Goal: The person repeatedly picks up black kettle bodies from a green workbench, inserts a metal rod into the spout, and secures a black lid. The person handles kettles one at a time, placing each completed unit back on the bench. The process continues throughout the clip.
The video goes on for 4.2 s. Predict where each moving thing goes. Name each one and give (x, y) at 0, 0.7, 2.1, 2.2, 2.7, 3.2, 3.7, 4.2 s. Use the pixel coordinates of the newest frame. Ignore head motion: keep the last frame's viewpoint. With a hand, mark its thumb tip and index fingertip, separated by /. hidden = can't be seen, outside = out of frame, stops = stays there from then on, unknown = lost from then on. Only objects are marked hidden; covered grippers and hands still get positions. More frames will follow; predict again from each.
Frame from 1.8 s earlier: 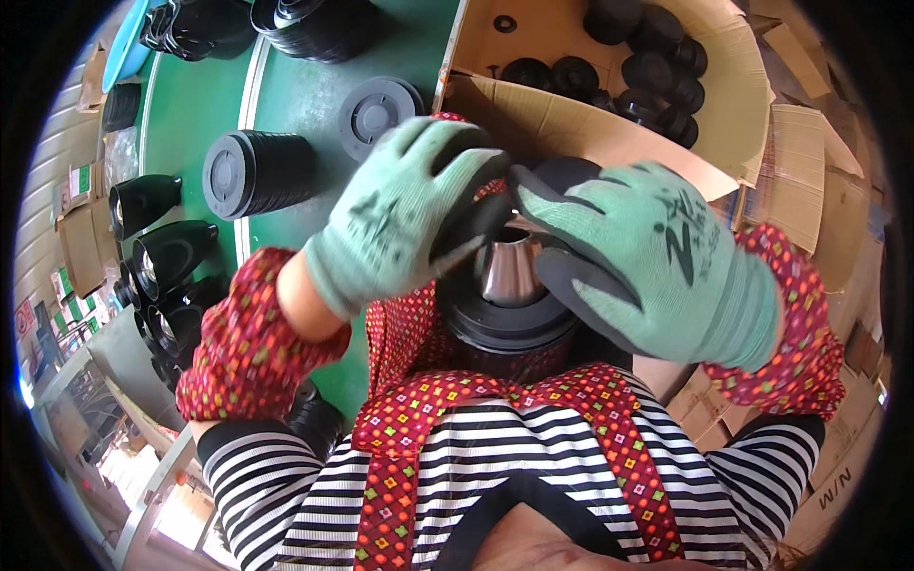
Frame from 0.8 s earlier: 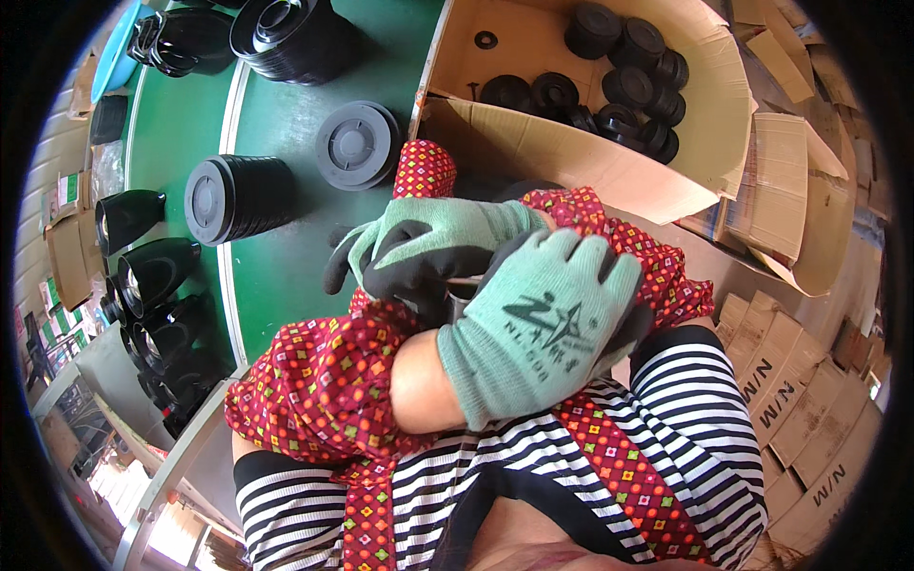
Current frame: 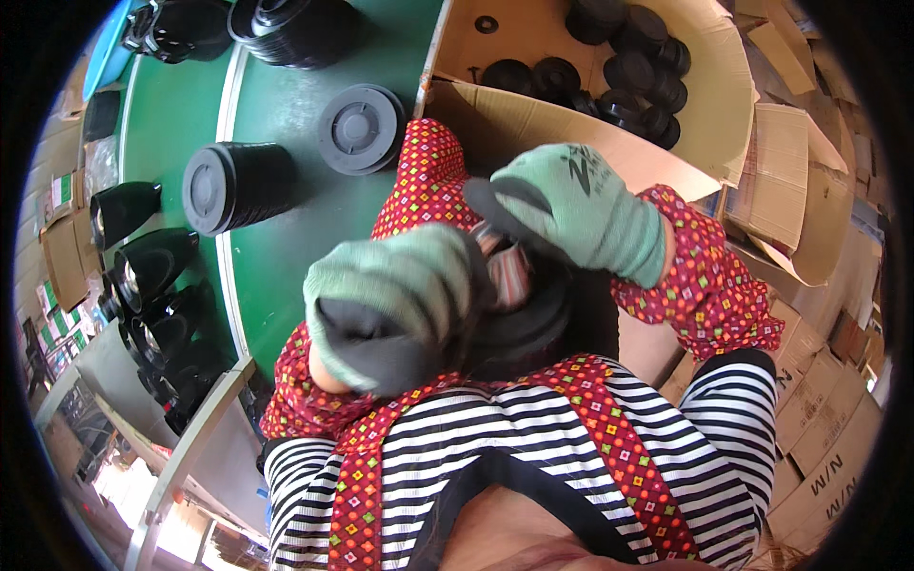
metal T-handle wrench: (493, 254) (342, 262) (304, 326) stops
glossy black kettle body: (511, 354) (486, 374) (172, 75) stops
glossy black kettle body: (124, 213) (124, 213) (109, 206) (109, 221) (53, 262) (336, 305) (333, 309) (356, 282)
round black plastic lid: (511, 304) (500, 278) hidden hidden hidden hidden hidden hidden
round black plastic lid: (358, 128) (358, 128) (358, 128) (358, 128) (358, 128) (358, 128) (356, 131) (339, 250)
left hand: (410, 343)/(431, 335) (323, 314)/(320, 302) (131, 158)/(123, 179) (120, 193)/(119, 200) (114, 257)/(89, 257) (265, 330)/(203, 296) (344, 329)/(312, 268) (373, 324)/(354, 267)
right hand: (499, 211)/(490, 187) (516, 329)/(516, 265) (441, 111)/(428, 111) (427, 118)/(410, 120) (182, 182)/(188, 72) (422, 304)/(383, 227) (355, 182)/(336, 118) (358, 300)/(328, 162)

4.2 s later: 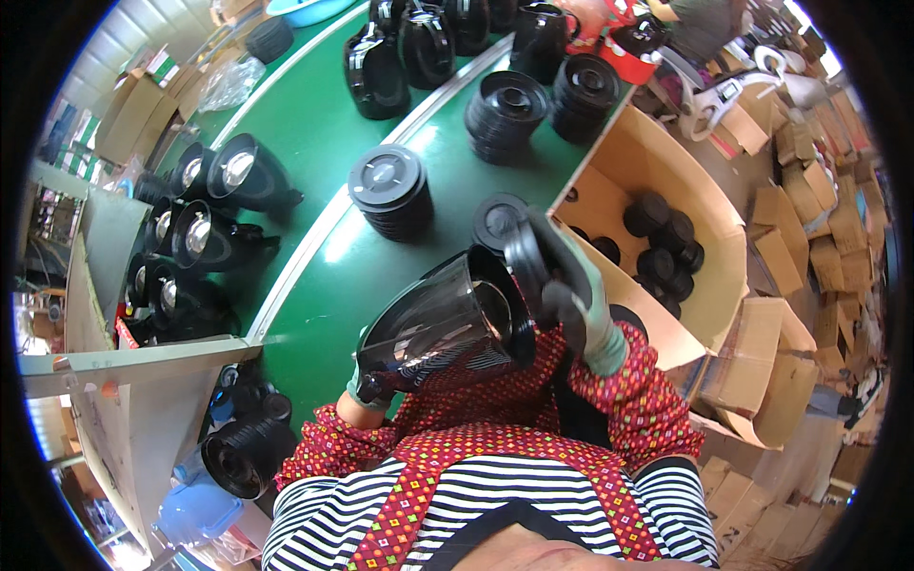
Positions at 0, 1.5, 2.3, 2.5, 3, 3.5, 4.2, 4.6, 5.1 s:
metal T-handle wrench: (396, 329) (396, 329) (396, 329) (396, 329) (396, 329) (396, 329) (396, 329) (396, 329) (406, 313)
glossy black kettle body: (446, 323) (536, 346) (554, 366) (555, 383) (567, 351) (544, 351) (570, 349) (562, 347) (561, 419)
round black plastic lid: (531, 267) (640, 361) (642, 382) (616, 374) (656, 366) (602, 363) (618, 372) (627, 377) (583, 369)
left hand: (451, 360)/(453, 309) (477, 352)/(479, 309) (484, 363)/(479, 288) (516, 362)/(529, 306) (489, 325)/(496, 283) (514, 329)/(531, 283) (523, 393)/(568, 339) (534, 402)/(546, 347) (383, 345)/(386, 290)
right hand: (542, 297)/(533, 219) (599, 384)/(606, 295) (645, 394)/(639, 304) (603, 321)/(573, 297) (654, 356)/(636, 296) (598, 315)/(580, 289) (570, 401)/(575, 344) (637, 354)/(648, 314) (552, 343)/(581, 338)

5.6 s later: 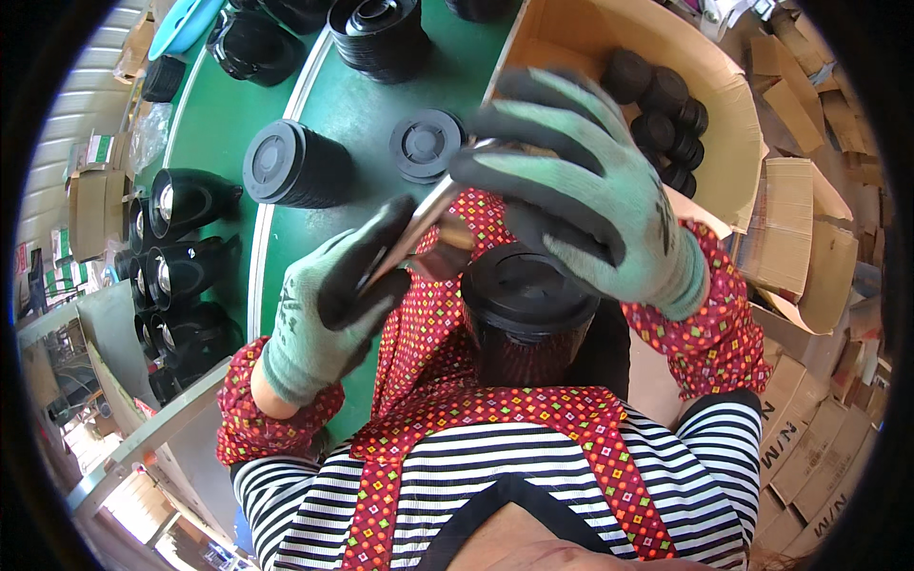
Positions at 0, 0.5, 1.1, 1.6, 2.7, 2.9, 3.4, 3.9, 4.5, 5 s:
metal T-handle wrench: (431, 221) (480, 234) (540, 251) (534, 233) (366, 252) (334, 271) stops
glossy black kettle body: (528, 350) (528, 350) (528, 350) (528, 350) (526, 276) (445, 175) (172, 70) (218, 50) stops
glossy black kettle body: (190, 201) (190, 201) (190, 201) (190, 201) (190, 201) (190, 201) (190, 201) (190, 201) (168, 189) (333, 287)
round black plastic lid: (528, 287) (539, 288) (552, 288) (543, 301) (623, 251) (593, 106) hidden hidden hidden hidden
left hand: (396, 282)/(398, 202) (608, 350)/(641, 292) (425, 334)/(477, 347) (529, 292)/(515, 217) (384, 294)/(340, 241) (402, 343)/(343, 245) (175, 82)/(179, 85) (227, 61)/(200, 78) (196, 213)/(169, 206) (285, 364)/(227, 320)
right hand: (518, 231)/(476, 177) (518, 216)/(502, 197) (557, 294)/(552, 228) (538, 295)/(538, 211) (591, 236)/(595, 193) (597, 51)/(535, 38) (445, 183)/(440, 147) (450, 197)/(439, 170) (397, 190)/(388, 144) (352, 282)/(335, 231)

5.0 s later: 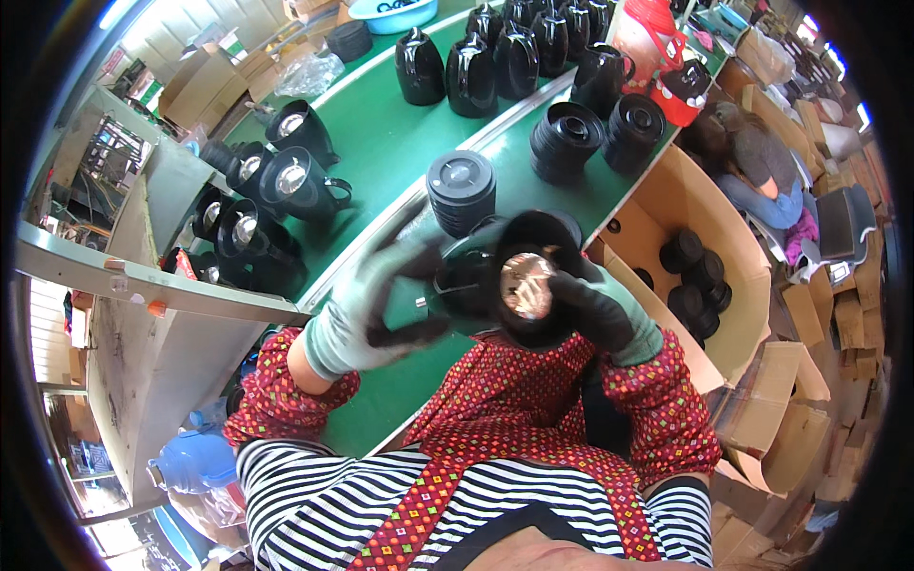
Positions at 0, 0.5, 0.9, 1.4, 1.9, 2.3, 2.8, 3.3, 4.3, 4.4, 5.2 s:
glossy black kettle body: (511, 281) (470, 329) (462, 340) (524, 325) (572, 325) (572, 338) (547, 365) (546, 343) (555, 362) (553, 362) (577, 339)
round black plastic lid: (566, 226) (566, 226) (555, 240) (601, 317) (657, 339) (651, 360) (627, 385) (653, 372) (655, 391) (656, 391) hidden
left hand: (429, 316)/(435, 249) (454, 327)/(453, 278) (442, 321)/(460, 300) (485, 330)/(504, 307) (527, 304)/(521, 256) (540, 332)/(535, 281) (569, 363)/(593, 333) (517, 344)/(520, 298) (548, 328)/(572, 328) (551, 333)/(575, 332) (555, 308)/(585, 254)
right hand: (554, 278)/(523, 250) (531, 314)/(507, 301) (537, 267)/(541, 217) (586, 368)/(604, 275) (662, 362)/(652, 291) (654, 344)/(654, 299) (594, 428)/(624, 345) (663, 394)/(663, 320) (611, 428)/(645, 347) (600, 431)/(642, 353) (582, 384)/(624, 314)

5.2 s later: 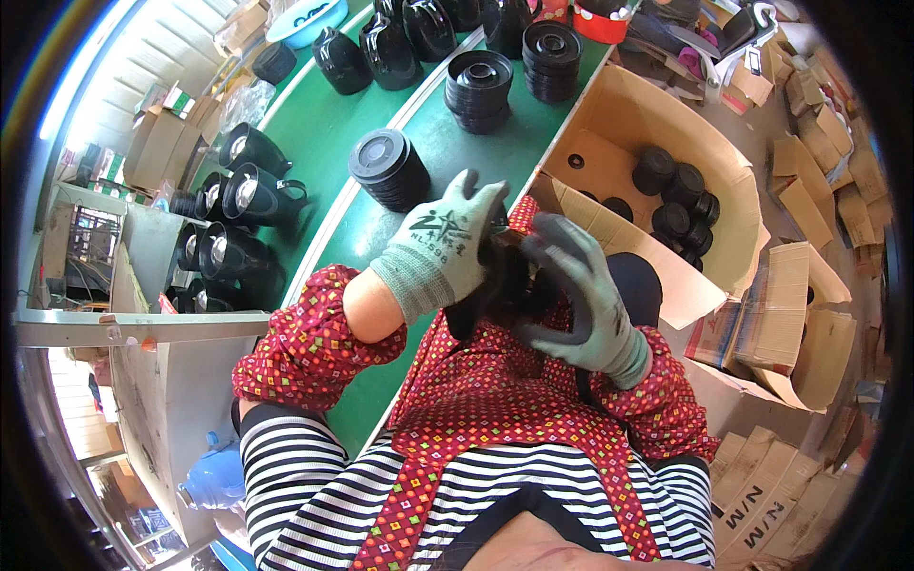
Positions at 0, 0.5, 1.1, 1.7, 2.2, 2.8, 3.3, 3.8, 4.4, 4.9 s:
metal T-handle wrench: (417, 259) (417, 259) (417, 259) (461, 221) (585, 241) (581, 246) (585, 238) (589, 231) (493, 195) (410, 244)
glossy black kettle body: (504, 278) (519, 282) (602, 306) (553, 320) (559, 320) (559, 320) (559, 320) (559, 320) (562, 304) (515, 180)
round black plastic lid: hidden hidden (676, 279) (564, 266) (573, 272) (555, 263) (561, 265) (567, 267) (571, 274) (613, 151)
left hand: (478, 252)/(492, 189) (485, 337)/(526, 277) (490, 392)/(522, 348) (428, 258)/(442, 214) (583, 267)/(610, 228) (636, 354)/(651, 322) (607, 241)/(616, 192) (562, 259)/(593, 219) (467, 215)/(470, 190) (468, 309)/(458, 219)
right hand: (521, 325)/(537, 237) (545, 347)/(522, 287) (674, 254)/(660, 247) (569, 266)/(556, 231) (570, 227)/(560, 208) (570, 245)/(558, 232) (579, 280)/(574, 229) (567, 267)/(598, 238) (573, 333)/(588, 260) (619, 132)/(582, 124)

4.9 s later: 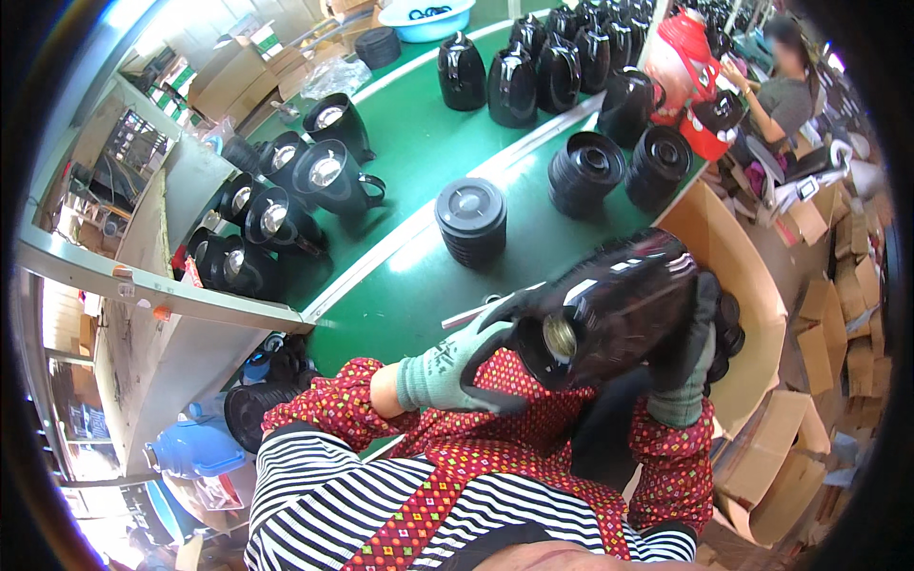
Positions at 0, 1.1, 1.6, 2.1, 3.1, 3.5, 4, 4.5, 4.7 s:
glossy black kettle body: (607, 311) (471, 109) stops
glossy black kettle body: (334, 177) (340, 177) (397, 234) (483, 371) (447, 347) (499, 374) (519, 368) (553, 361) (535, 377)
round black plastic lid: (468, 206) (468, 206) (468, 206) (468, 206) (502, 300) (573, 392) (613, 406) (638, 382) (626, 393)
left hand: (514, 406)/(541, 326) (350, 197)/(324, 178) (385, 296)/(370, 276) (409, 361)/(440, 337) (446, 338)/(478, 324) (501, 340)/(545, 343) (507, 366)/(514, 297) (526, 354)/(508, 270) (509, 357)/(508, 306)
right hand: (704, 289)/(675, 264) (589, 302)/(571, 291) (425, 260)/(463, 220) (540, 383)/(508, 323) (481, 340)/(506, 247) (543, 446)/(575, 348) (647, 415)/(636, 347) (665, 374)/(652, 322) (663, 403)/(656, 347)

